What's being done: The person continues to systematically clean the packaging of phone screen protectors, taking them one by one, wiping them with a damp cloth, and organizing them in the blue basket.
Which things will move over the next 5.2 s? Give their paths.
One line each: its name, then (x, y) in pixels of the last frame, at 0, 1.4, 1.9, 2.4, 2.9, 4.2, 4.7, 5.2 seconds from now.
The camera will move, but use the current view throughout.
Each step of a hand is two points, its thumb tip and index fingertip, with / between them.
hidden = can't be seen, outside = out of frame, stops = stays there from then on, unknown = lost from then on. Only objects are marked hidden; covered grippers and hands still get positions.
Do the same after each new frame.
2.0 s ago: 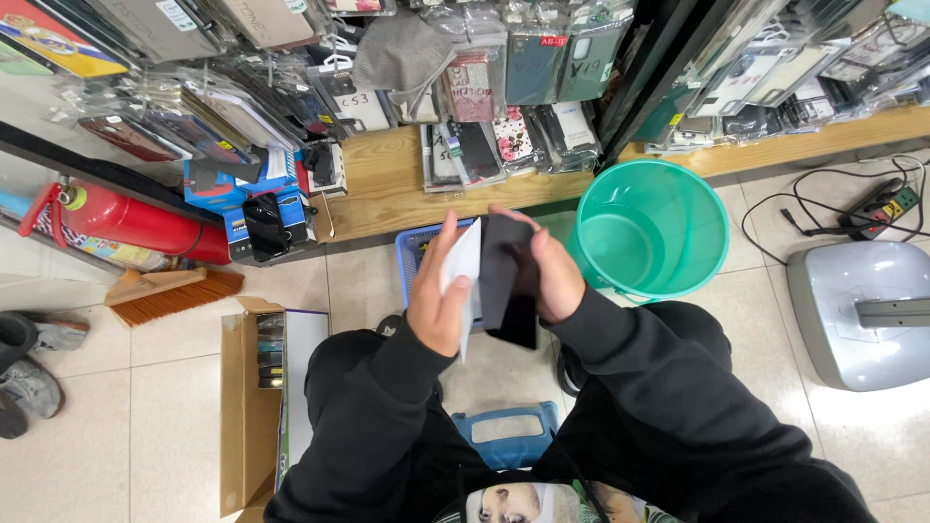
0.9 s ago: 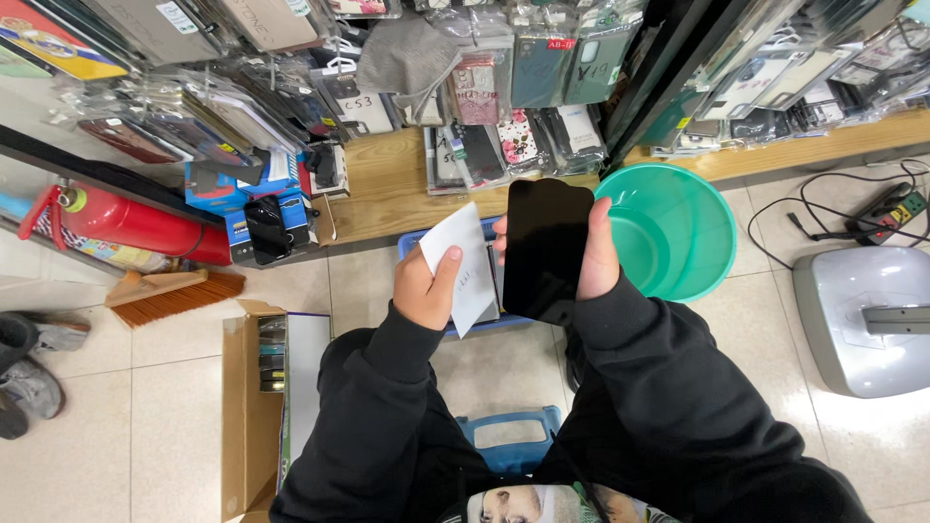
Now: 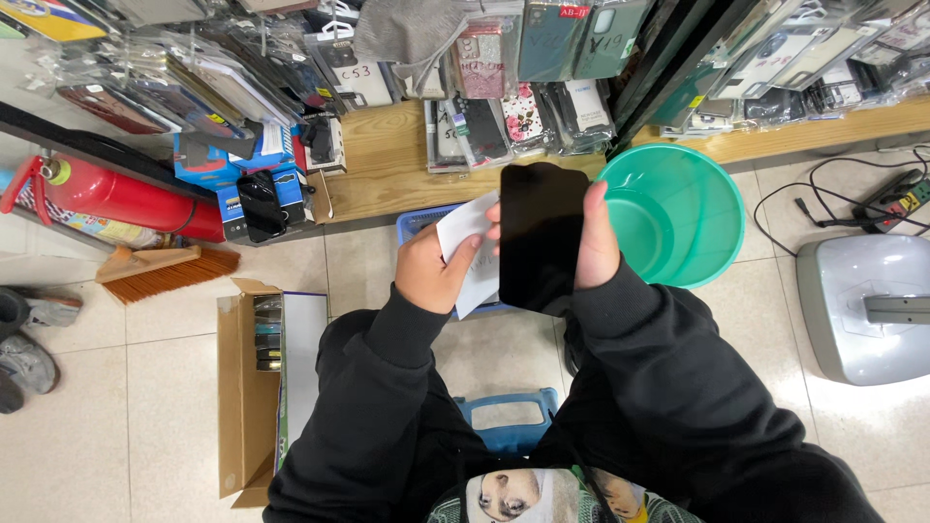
white paper sleeve with handwriting: (474, 253) (485, 241) (485, 271) (439, 268) (488, 247) (487, 238) (482, 272) (480, 272)
plain black screen protector: (541, 238) (505, 204) hidden hidden hidden hidden hidden hidden
left hand: (478, 232)/(464, 245) (483, 250)/(477, 250) (483, 240)/(474, 251) (352, 192)/(389, 195) (463, 235)/(459, 238) (450, 214)/(447, 226) (466, 244)/(455, 254) (484, 252)/(457, 251)
right hand: (609, 184)/(511, 179) (496, 233)/(523, 157) (482, 257)/(485, 213) (449, 332)/(457, 348) (455, 292)/(454, 279) (506, 234)/(507, 239) (501, 260)/(503, 262) (494, 252)/(502, 255)

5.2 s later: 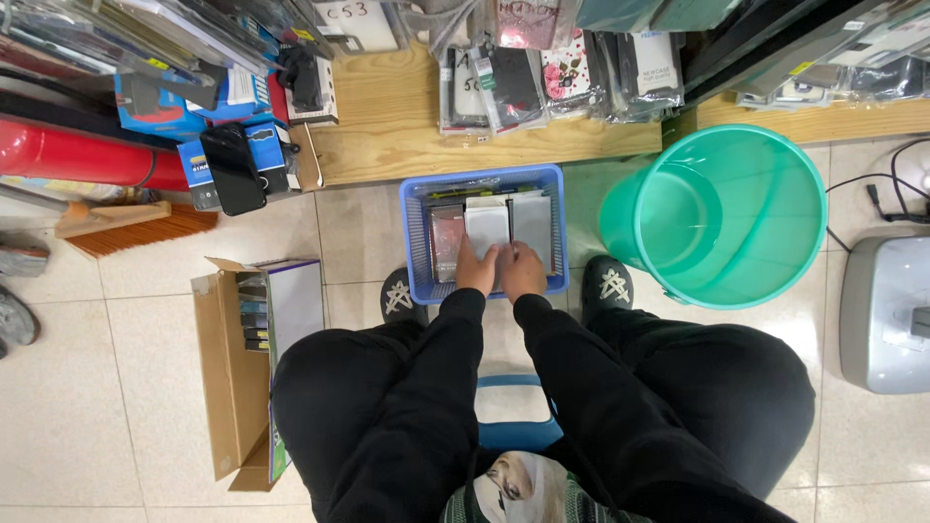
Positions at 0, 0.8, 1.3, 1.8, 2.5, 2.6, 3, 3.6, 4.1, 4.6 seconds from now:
plain white paper sleeve: (532, 230) (532, 230) (532, 230) (523, 233) (527, 179) (511, 150) (483, 234) (426, 228) (473, 246) (452, 240)
left hand: (496, 244)/(465, 235) (496, 256)/(463, 239) (496, 255)/(463, 239) (492, 255)/(460, 240) (474, 209)/(462, 203) (467, 174)/(481, 165) (398, 272)/(553, 258) (302, 266)/(466, 244) (381, 279)/(536, 275) (347, 252)/(504, 255)
right hand: (509, 246)/(517, 246) (515, 269)/(545, 245) (519, 255)/(548, 251) (524, 247)/(542, 258) (534, 208)/(544, 206) (528, 200)/(531, 198) (489, 336)/(485, 350) (507, 336)/(516, 330) (483, 351)/(480, 360) (476, 366)/(483, 376)

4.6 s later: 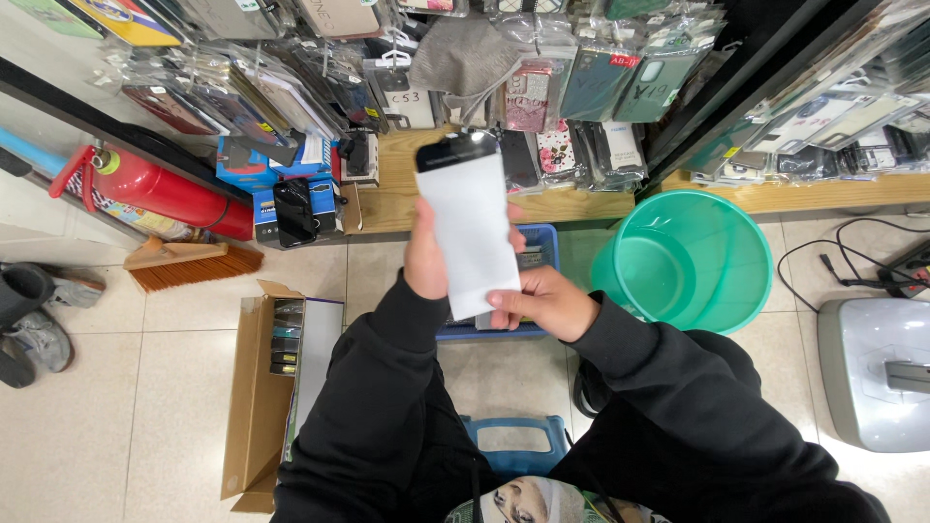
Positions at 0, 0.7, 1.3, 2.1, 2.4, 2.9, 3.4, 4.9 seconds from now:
plain white paper sleeve: (471, 237) (533, 250) (544, 257) (493, 266) (490, 260) (507, 274) (499, 271) (442, 243)
black screen protector with logo: (458, 151) (547, 224) (640, 190) (500, 250) (497, 246) (515, 270) (507, 261) (459, 229)
left hand: (413, 187)/(510, 198) (526, 262)/(546, 226) (551, 276)/(546, 227) (463, 216)/(535, 219) (457, 216)/(530, 216) (475, 236)/(548, 240) (467, 227)/(536, 228) (405, 193)/(485, 185)
right hand: (488, 303)/(493, 315) (574, 229)/(583, 201) (712, 157)/(696, 126) (608, 185)/(593, 178) (598, 203)/(608, 244) (607, 212)/(619, 179) (580, 211)/(581, 202) (477, 377)/(442, 328)

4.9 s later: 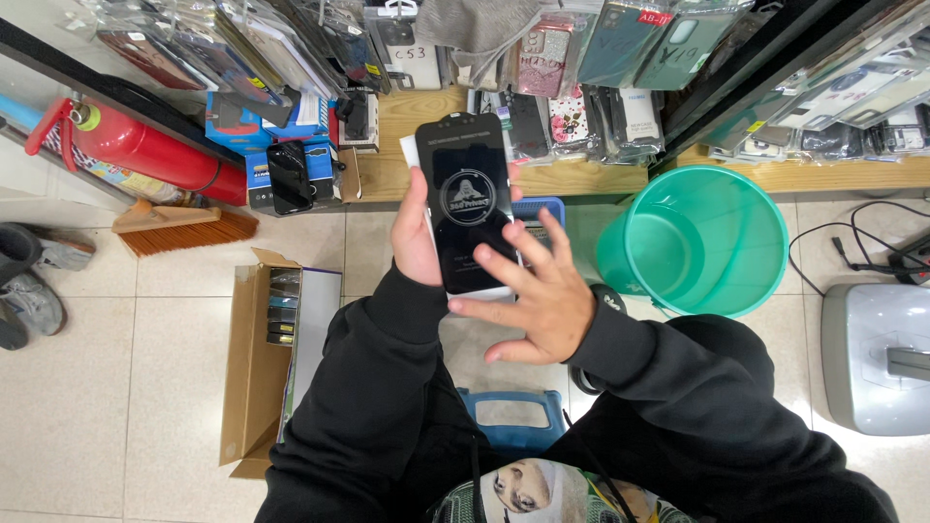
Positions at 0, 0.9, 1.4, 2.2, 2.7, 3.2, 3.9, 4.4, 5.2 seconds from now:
plain white paper sleeve: (450, 218) (508, 254) (478, 226) (517, 267) (509, 254) (524, 267) (514, 252) (496, 241) (433, 211)
black screen protector with logo: (469, 203) (521, 245) (490, 217) (531, 263) (518, 243) (540, 265) (522, 241) (505, 232) (430, 188)
left hand: (411, 162)/(500, 156) (486, 208)/(553, 206) (431, 177)/(532, 182) (498, 214)/(542, 208) (474, 193)/(539, 188) (480, 213)/(538, 214) (477, 198)/(557, 206) (475, 198)/(517, 185) (376, 166)/(426, 129)
right hand: (485, 364)/(449, 311) (582, 262)/(567, 180) (487, 358)/(448, 317) (581, 264)/(555, 189) (514, 317)/(481, 255) (558, 268)/(538, 193) (579, 248)/(573, 159) (559, 277)/(541, 188) (532, 327)/(495, 249)

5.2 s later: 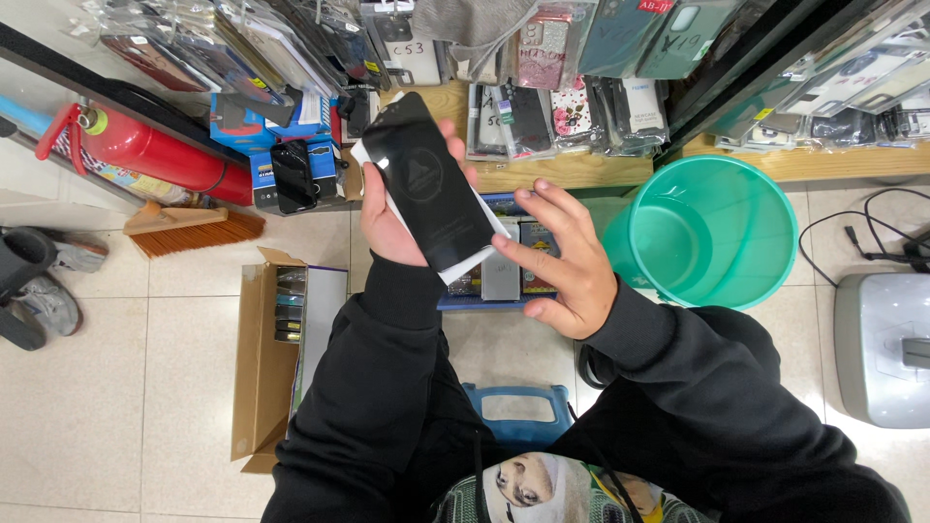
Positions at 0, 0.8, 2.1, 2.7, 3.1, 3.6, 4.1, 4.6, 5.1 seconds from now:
plain white paper sleeve: (432, 206) (436, 214) (453, 218) (500, 237) (521, 233) (509, 203) (501, 192) stops
black screen protector with logo: (429, 183) (432, 187) (476, 206) (520, 247) (535, 255) (564, 236) (590, 238) (585, 239) (582, 238)
left hand: (374, 162)/(422, 124) (352, 156)/(427, 123) (454, 171)/(442, 123) (530, 236)/(527, 149) (565, 274)/(553, 176) (539, 227)/(513, 149) (535, 219)/(504, 144) (531, 209)/(505, 139) (528, 205)/(501, 144)
right hand: (530, 321)/(492, 243) (528, 304)/(498, 236) (516, 353)/(483, 294) (552, 288)/(516, 228) (566, 259)/(557, 175) (625, 186)/(595, 130) (663, 171)/(578, 145) (653, 165)/(575, 144) (652, 162)/(568, 144)

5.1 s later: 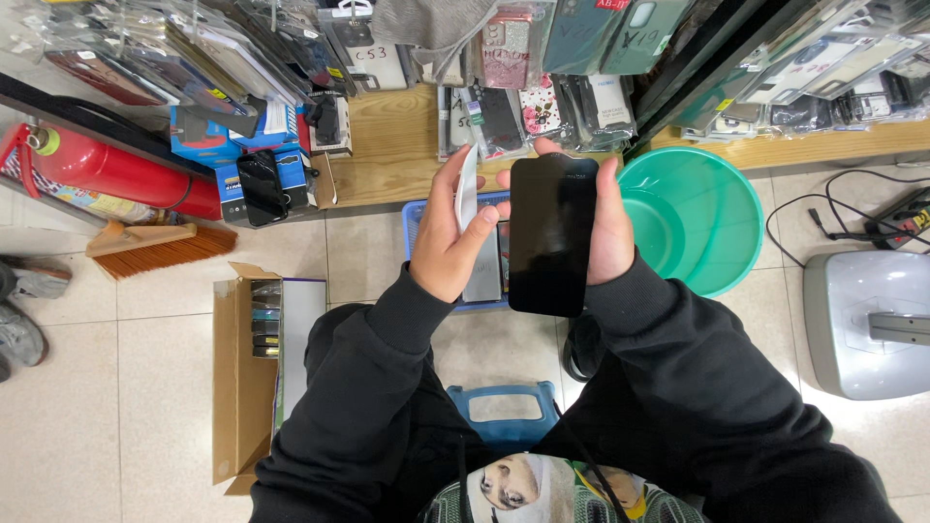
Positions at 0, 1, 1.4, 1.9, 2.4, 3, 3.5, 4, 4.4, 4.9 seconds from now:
plain white paper sleeve: (466, 192) (486, 210) (487, 198) (494, 208) (497, 234) (458, 219) (488, 204) (527, 230) (502, 204) (483, 241)
black screen protector with logo: (551, 237) (572, 209) (622, 160) (590, 161) (511, 179) hidden hidden hidden hidden hidden
left hand: (494, 207)/(465, 147) (472, 195)/(472, 200) (482, 201)/(471, 209) (487, 207)/(491, 207) (502, 213)/(498, 218) (431, 169)/(435, 188) (475, 193)/(470, 200) (534, 232)/(497, 232) (507, 210)/(488, 197) (488, 255)/(474, 253)
right hand: (613, 159)/(532, 144) (655, 163)/(610, 107) (740, 123)/(679, 90) (677, 131)/(659, 104) (524, 206)/(525, 159) (470, 289)/(470, 304) (477, 256)/(472, 261) (562, 170)/(555, 189) (569, 142)/(557, 152) (491, 256)/(499, 248)

